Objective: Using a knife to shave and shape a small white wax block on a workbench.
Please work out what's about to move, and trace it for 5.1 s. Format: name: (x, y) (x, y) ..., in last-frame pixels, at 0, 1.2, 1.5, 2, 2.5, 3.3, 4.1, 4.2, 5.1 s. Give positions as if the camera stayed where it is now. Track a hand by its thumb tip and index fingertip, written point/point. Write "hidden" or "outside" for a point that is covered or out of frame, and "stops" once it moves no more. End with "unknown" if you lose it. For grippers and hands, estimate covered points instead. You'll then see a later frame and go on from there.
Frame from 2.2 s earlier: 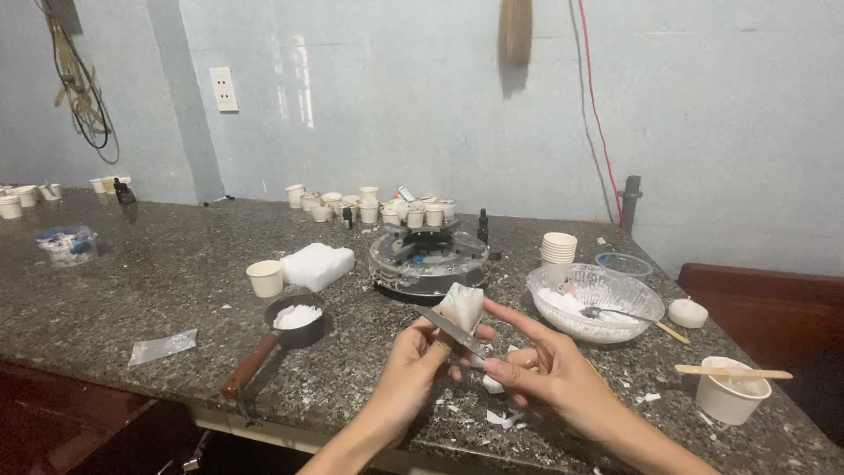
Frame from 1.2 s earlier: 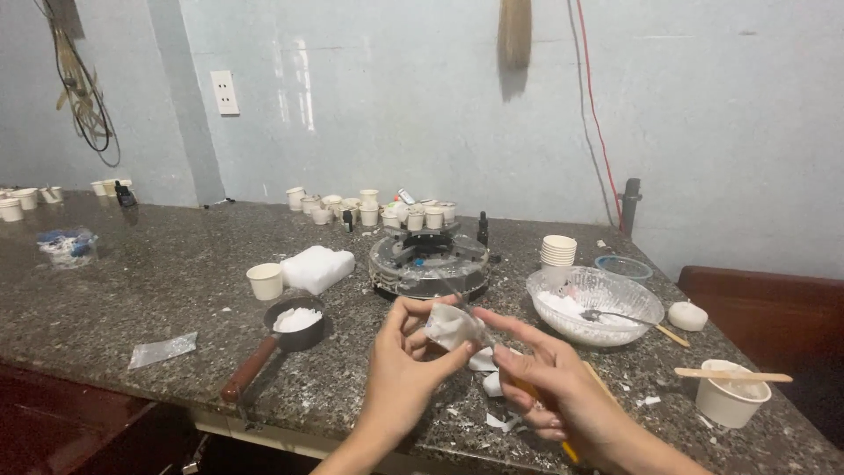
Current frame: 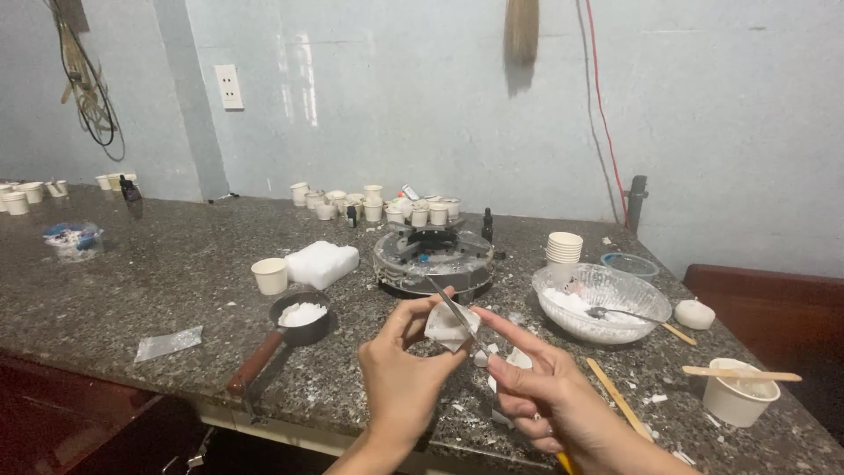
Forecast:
small white wax block with wick: (448, 326) (452, 325) (455, 326) (461, 316) (453, 323) (475, 343) (427, 308) (421, 305) (430, 310)
yellow-handled knife: (475, 338) (516, 319) (493, 333) (477, 347) (482, 337) (473, 316) (500, 350) (488, 384) (472, 433)
left hand: (474, 345)/(448, 303) (479, 349)/(453, 307) (480, 348)/(460, 305) (473, 347)/(458, 293) (476, 347)/(452, 293) (503, 370)/(487, 328) (445, 331)/(427, 280) (442, 323)/(419, 280) (446, 334)/(423, 294)
right hand: (488, 364)/(473, 310) (520, 335)/(511, 311) (502, 345)/(487, 318) (488, 367)/(480, 314) (491, 358)/(479, 310) (495, 350)/(476, 313) (497, 379)/(493, 383) (494, 409)/(482, 409) (496, 442)/(474, 434)

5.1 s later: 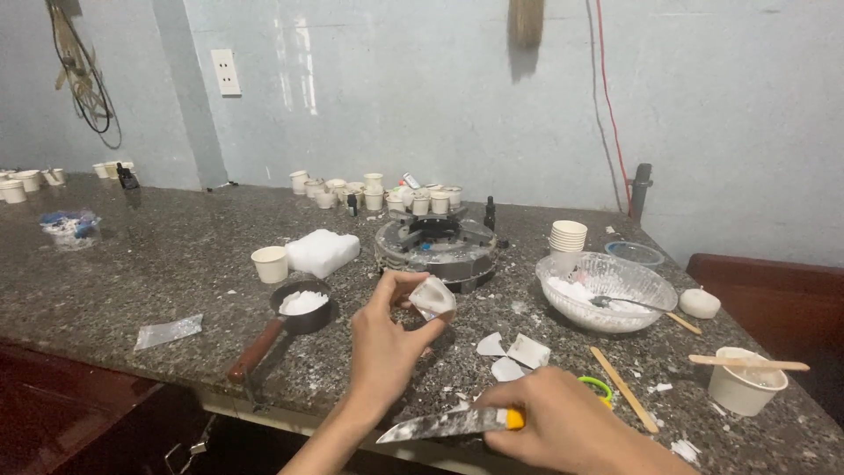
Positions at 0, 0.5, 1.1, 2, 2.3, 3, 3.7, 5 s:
small white wax block with wick: (433, 298) (470, 314) (497, 326) (492, 324) (477, 310) (472, 310) (479, 324) (473, 320)
yellow-handled knife: (475, 421) (544, 307) (546, 308) (547, 309) (549, 322) (521, 315) (527, 315) (526, 326)
left hand: (448, 322)/(425, 282) (467, 342)/(467, 292) (492, 350)/(478, 274) (510, 357)/(500, 290) (492, 343)/(475, 282) (473, 338)/(472, 284) (475, 345)/(480, 295) (464, 323)/(497, 301)
right hand: (499, 430)/(477, 423) (520, 319)/(497, 313) (525, 304)/(501, 346) (517, 314)/(506, 349) (513, 327)/(497, 328) (515, 323)/(496, 328) (506, 329)/(495, 323) (501, 336)/(500, 345)

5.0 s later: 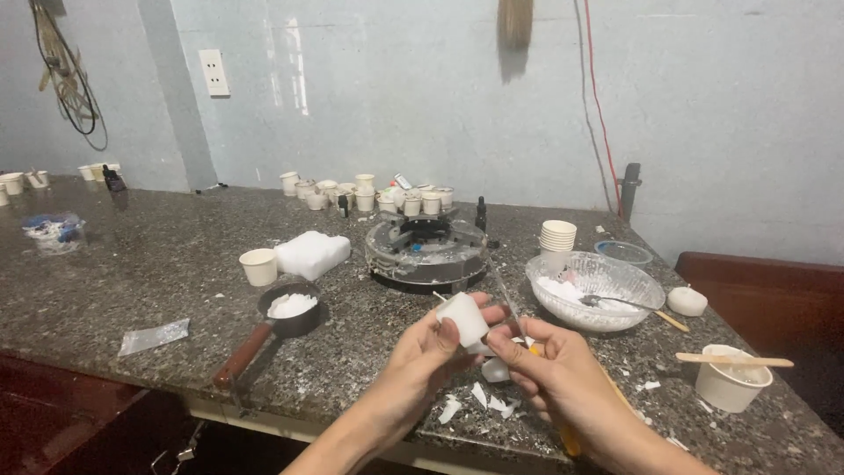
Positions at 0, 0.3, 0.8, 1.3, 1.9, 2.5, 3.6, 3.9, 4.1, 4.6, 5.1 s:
small white wax block with wick: (463, 319) (449, 307) (433, 306) (441, 310) (465, 322) (473, 314) (456, 322) (445, 316) stops
yellow-handled knife: (516, 325) (524, 328) (524, 325) (510, 310) (522, 323) (533, 317) (470, 324) (459, 341) stops
left hand: (453, 322)/(487, 300) (429, 299)/(479, 296) (406, 288)/(465, 310) (448, 321)/(463, 303) (478, 347)/(464, 289) (479, 350)/(473, 293) (471, 342)/(454, 307) (470, 328)/(445, 301) (469, 329)/(457, 296) (470, 331)/(450, 296) (474, 330)/(459, 304)
right hand: (491, 336)/(490, 345) (493, 333)/(489, 342) (493, 329)/(495, 343) (505, 322)/(483, 339) (485, 343)/(481, 321) (496, 334)/(488, 304) (483, 348)/(469, 300) (470, 366)/(462, 310) stops

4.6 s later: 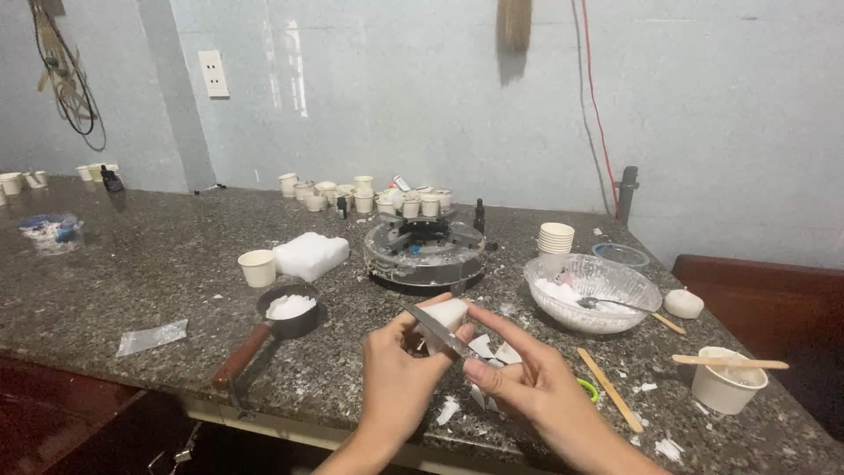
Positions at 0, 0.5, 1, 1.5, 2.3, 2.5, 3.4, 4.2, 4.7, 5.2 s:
small white wax block with wick: (444, 319) (446, 320) (452, 319) (454, 320) (455, 324) (456, 324) (457, 326) (453, 330) (463, 331) (489, 314)
yellow-handled knife: (459, 346) (460, 344) (466, 333) (470, 332) (476, 319) (476, 319) (478, 312) (520, 323) (515, 322) (536, 309)
left hand: (472, 333)/(452, 299) (475, 332)/(460, 306) (480, 327)/(464, 305) (485, 328)/(468, 307) (481, 341)/(479, 320) (483, 339)/(479, 314) (488, 346)/(473, 309) (456, 357)/(461, 301) (474, 358)/(459, 316) (475, 349)/(476, 294)
right hand: (468, 371)/(463, 304) (471, 366)/(463, 307) (477, 354)/(470, 299) (482, 350)/(470, 298) (489, 344)/(477, 304) (489, 342)/(477, 306) (497, 339)/(483, 313) (516, 335)/(519, 276) (497, 332)/(498, 306) (511, 319)/(495, 299)

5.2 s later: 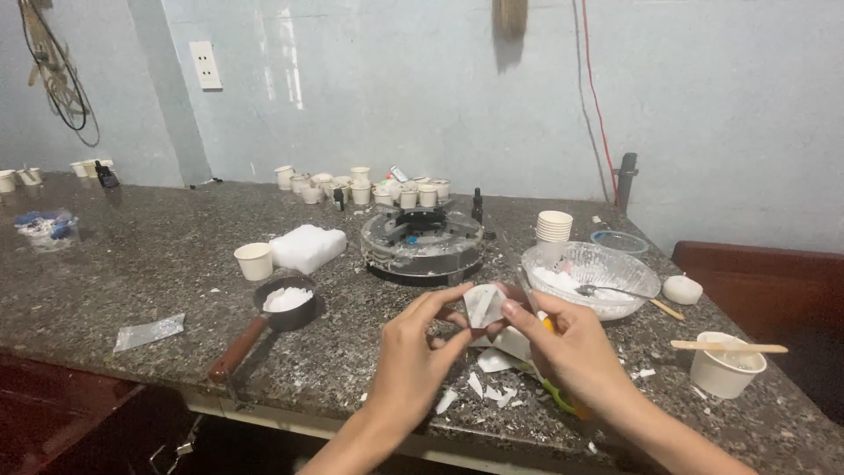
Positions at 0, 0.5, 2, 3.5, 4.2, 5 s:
small white wax block with wick: (484, 305) (480, 305) (478, 307) (475, 331) (479, 321) (418, 288)
yellow-handled knife: (531, 298) (533, 300) (520, 320) (507, 322) (521, 313) (483, 298)
left hand: (470, 340)/(471, 285) (463, 334)/(472, 284) (456, 306)/(475, 284) (448, 305)/(483, 307) (472, 322)/(494, 313) (403, 290)/(419, 260)
right hand: (506, 309)/(490, 289) (505, 311)/(488, 286) (485, 338)/(488, 344) (484, 336)/(482, 340) (495, 324)/(494, 333) (498, 322)/(481, 310)

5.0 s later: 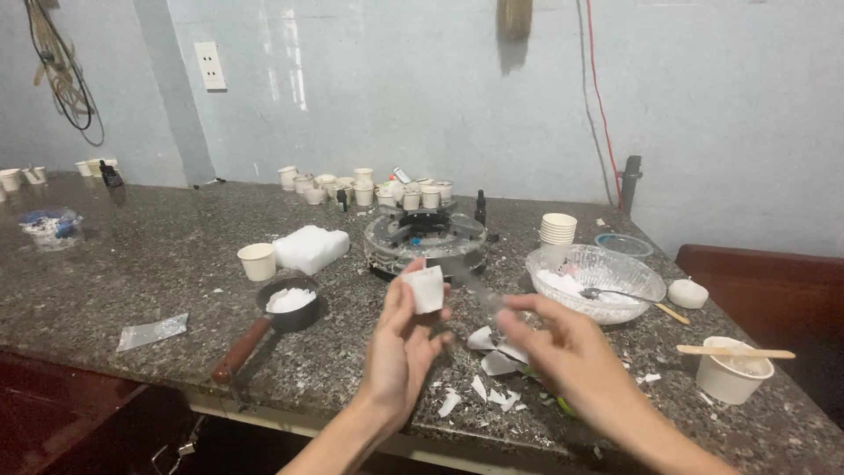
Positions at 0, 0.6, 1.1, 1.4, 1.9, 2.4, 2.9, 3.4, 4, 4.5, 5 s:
small white wax block with wick: (423, 289) (409, 293) (413, 292) (415, 293) (416, 296) (416, 299) (426, 307) (444, 307) (450, 306) (458, 314) (455, 316)
yellow-handled knife: (489, 300) (492, 337) (501, 335) (503, 335) (503, 332) (535, 294) (500, 318) (496, 308) (496, 343) (490, 329) (488, 340)
left hand: (409, 291)/(424, 261) (390, 288)/(415, 266) (408, 299)/(408, 268) (407, 297)/(411, 268) (407, 299)/(413, 273) (387, 291)/(425, 271) (391, 286)/(449, 279) (421, 290)/(450, 275) (470, 320)/(449, 279) (473, 326)/(451, 276) (468, 331)/(457, 297)
right hand: (504, 324)/(487, 312) (487, 352)/(490, 288) (496, 350)/(501, 281) (496, 346)/(501, 276) (495, 345)/(504, 274) (532, 308)/(542, 258) (499, 332)/(496, 296) (502, 334)/(490, 307) (496, 335)/(467, 323) (494, 332)/(464, 318) (488, 340)/(470, 304)

